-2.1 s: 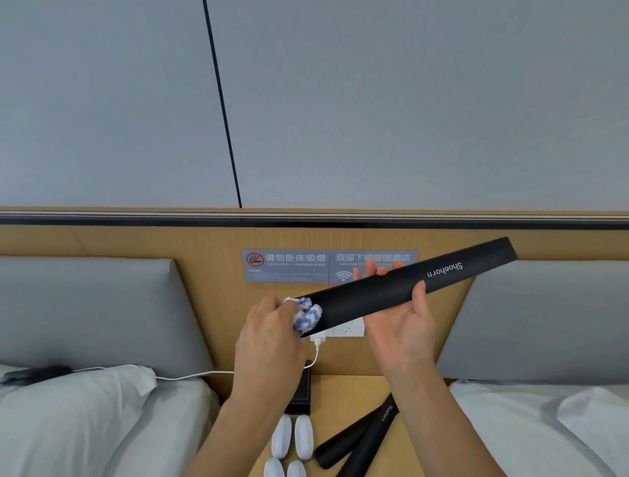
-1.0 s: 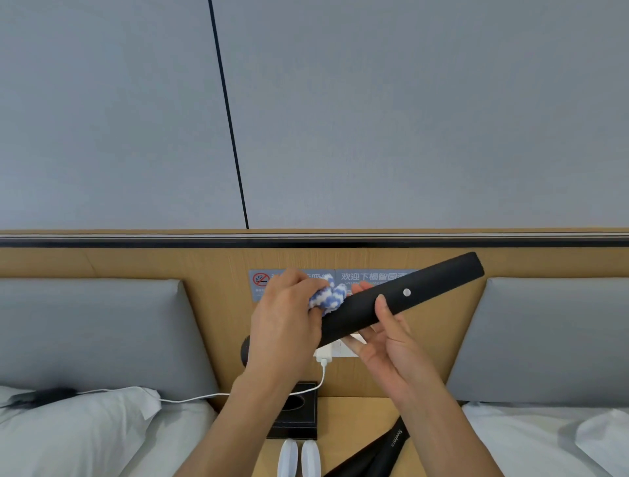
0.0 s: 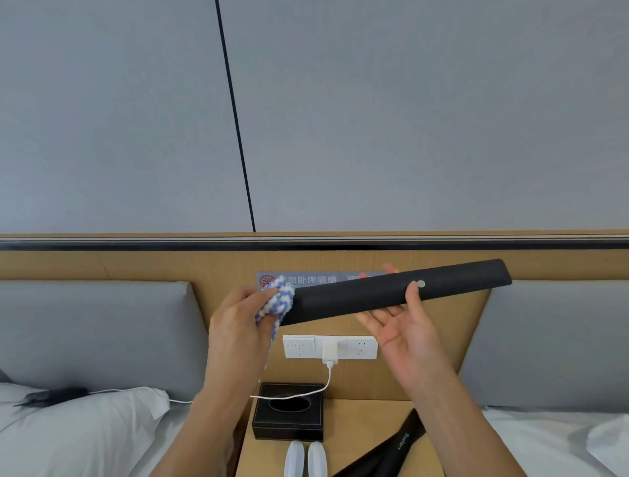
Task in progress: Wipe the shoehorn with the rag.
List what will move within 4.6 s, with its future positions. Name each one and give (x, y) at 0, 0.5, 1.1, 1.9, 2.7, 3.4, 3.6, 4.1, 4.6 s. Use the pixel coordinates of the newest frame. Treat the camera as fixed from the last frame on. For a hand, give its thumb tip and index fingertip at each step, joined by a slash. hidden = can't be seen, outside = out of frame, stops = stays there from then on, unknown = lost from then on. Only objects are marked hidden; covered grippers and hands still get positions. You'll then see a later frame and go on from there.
blue and white striped rag: (278, 300) (340, 321) (364, 303) (339, 197) (324, 312) (361, 400) (371, 422) (370, 431) (365, 438)
black shoehorn: (378, 292) (348, 309) (357, 307) (357, 292) (390, 331) (418, 432) (429, 472) (422, 473) outside
left hand: (273, 317)/(274, 298) (339, 333)/(351, 307) (363, 301)/(368, 284) (336, 181)/(335, 170) (324, 305)/(324, 293) (363, 383)/(356, 378) (371, 406)/(365, 401) (371, 419)/(365, 417) (366, 426)/(361, 423)
right hand: (408, 283)/(382, 270) (369, 268)/(341, 278) (390, 272)/(348, 280) (373, 248)/(332, 290) (388, 289)/(363, 302) (428, 438)/(420, 421) outside outside (396, 470)/(403, 476)

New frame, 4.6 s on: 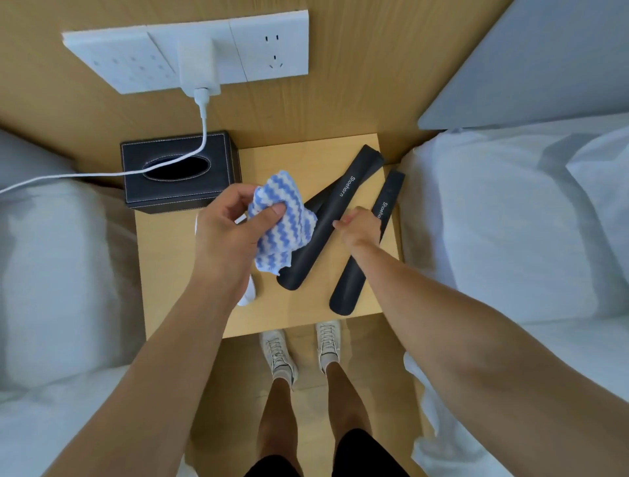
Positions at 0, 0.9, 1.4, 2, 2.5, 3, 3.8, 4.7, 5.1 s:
blue and white striped rag: (281, 222) (215, 258) (148, 246) hidden hidden hidden hidden hidden hidden
black shoehorn: (328, 217) (310, 213) (356, 185) hidden hidden hidden hidden hidden hidden
left hand: (282, 205)/(274, 201) (212, 241)/(204, 230) (148, 218)/(124, 180) unknown
right hand: (336, 219)/(343, 222) (316, 218)/(323, 210) (356, 192)/(357, 183) unknown

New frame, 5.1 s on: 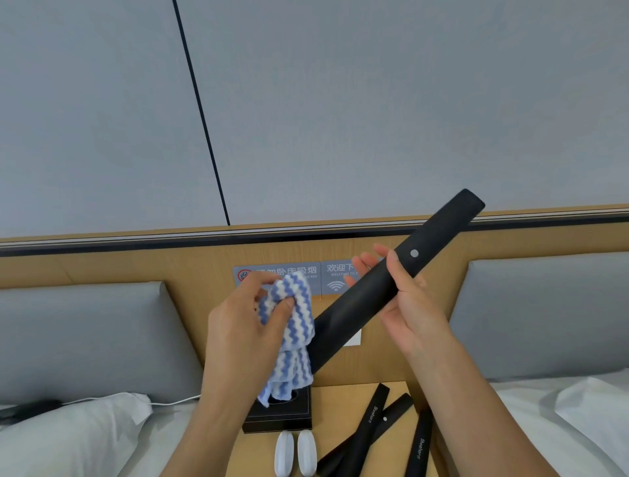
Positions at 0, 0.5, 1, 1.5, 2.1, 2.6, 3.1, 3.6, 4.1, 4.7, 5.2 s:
blue and white striped rag: (288, 334) (346, 311) (361, 315) (346, 372) (358, 273) (344, 208) (359, 296) (373, 359) (355, 403) (356, 406) (342, 400)
black shoehorn: (374, 291) (358, 298) (394, 286) (373, 318) (354, 317) (357, 325) (392, 362) (420, 396) (400, 445) (393, 436) (397, 436)
left hand: (289, 294)/(285, 280) (343, 315)/(337, 310) (358, 334)/(357, 309) (347, 373)/(352, 348) (354, 262)/(356, 251) (343, 188)/(340, 182) (352, 284)/(355, 273) (373, 347)/(373, 334) (353, 394)/(354, 382) (353, 397)/(354, 386) (337, 396)/(341, 381)
right hand: (383, 256)/(371, 250) (380, 264)/(350, 258) (442, 254)/(403, 239) (400, 267)/(365, 265) (372, 250)/(335, 264) (364, 264)/(326, 297) (392, 309)/(362, 331) (426, 395)/(424, 385) (409, 456)/(412, 452) (406, 455)/(411, 455) (361, 447)/(370, 447)

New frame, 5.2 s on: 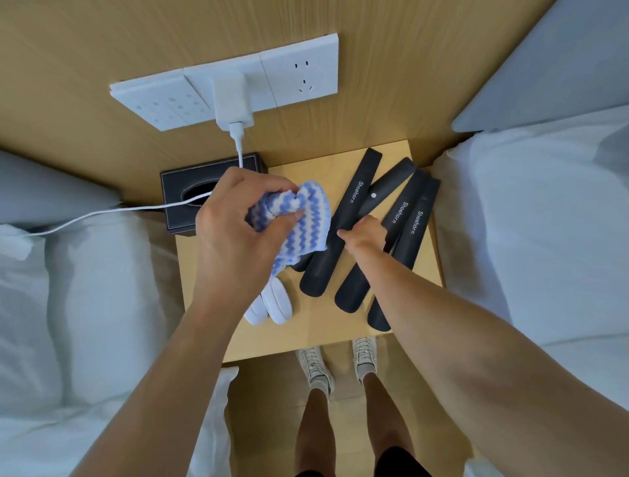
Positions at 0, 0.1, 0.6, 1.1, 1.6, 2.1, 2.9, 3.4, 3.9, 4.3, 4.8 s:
blue and white striped rag: (298, 222) (288, 222) (256, 198) hidden hidden hidden hidden hidden hidden hidden hidden
black shoehorn: (341, 222) (342, 223) (380, 179) hidden hidden hidden hidden hidden hidden hidden hidden
left hand: (288, 212)/(291, 189) (280, 214)/(283, 191) (249, 179)/(242, 132) unknown
right hand: (339, 231)/(351, 229) (341, 233)/(349, 231) (373, 203)/(391, 203) unknown

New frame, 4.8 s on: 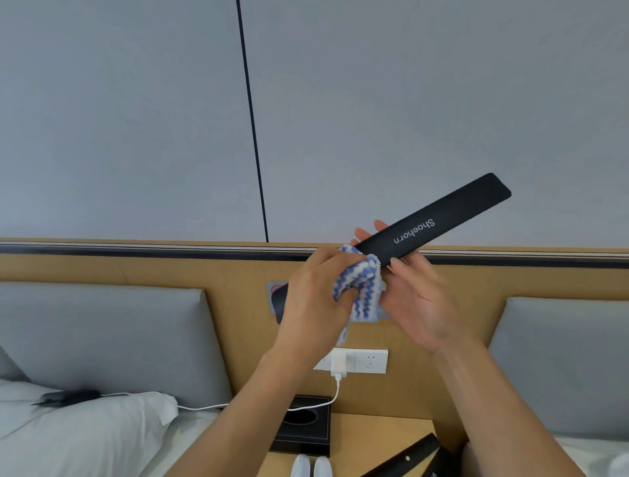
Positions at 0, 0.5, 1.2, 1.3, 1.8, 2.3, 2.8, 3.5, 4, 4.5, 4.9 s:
blue and white striped rag: (360, 285) (343, 255) (333, 269) (302, 275) (312, 315) (359, 289) (364, 276) (348, 191) (368, 261) (385, 324) (386, 375)
black shoehorn: (388, 246) (379, 259) (392, 256) (398, 255) (371, 261) (364, 276) (366, 286) (352, 298) (375, 327) (406, 369) (438, 450)
left hand: (351, 283)/(364, 255) (333, 263)/(343, 238) (327, 278)/(334, 251) (298, 280)/(303, 251) (314, 303)/(326, 284) (353, 282)/(360, 259) (370, 269)/(375, 252) (356, 170)/(358, 149) (370, 250)/(369, 239) (385, 310)/(383, 296) (386, 362)/(383, 347)
right hand: (389, 254)/(375, 226) (389, 253)/(373, 254) (420, 250)/(398, 248) (434, 247)/(414, 245) (396, 229)/(371, 240) (380, 233)/(362, 239) (367, 252)/(350, 250) (347, 321)/(335, 261) (368, 330)/(357, 287) (403, 369)/(396, 327) (422, 460)/(430, 442)

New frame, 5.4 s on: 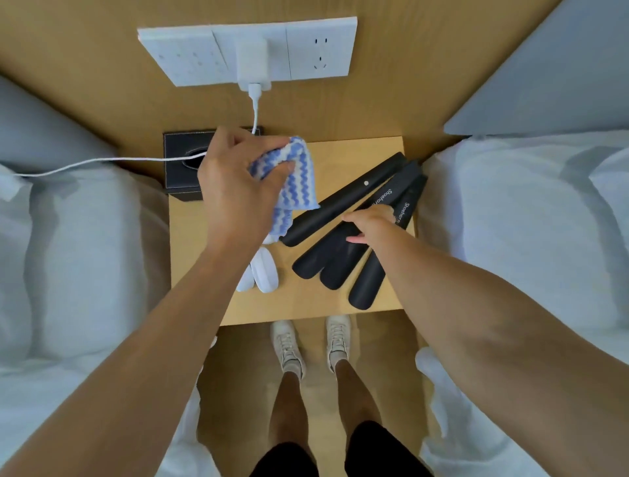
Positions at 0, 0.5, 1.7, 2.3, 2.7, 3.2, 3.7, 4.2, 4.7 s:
blue and white striped rag: (290, 182) (274, 182) (254, 187) (301, 151) (427, 241) (468, 99) hidden (268, 51) hidden
black shoehorn: (342, 200) (342, 200) (349, 194) (411, 187) (443, 127) outside hidden hidden hidden
left hand: (285, 159)/(280, 134) (272, 163)/(266, 143) (250, 170)/(246, 148) (303, 111)/(296, 59) (436, 197)/(481, 129) (462, 1)/(470, 6) unknown
right hand: (336, 219)/(364, 213) (344, 204)/(357, 209) (348, 183)/(353, 189) (410, 183)/(412, 168) (451, 128)/(431, 111) unknown

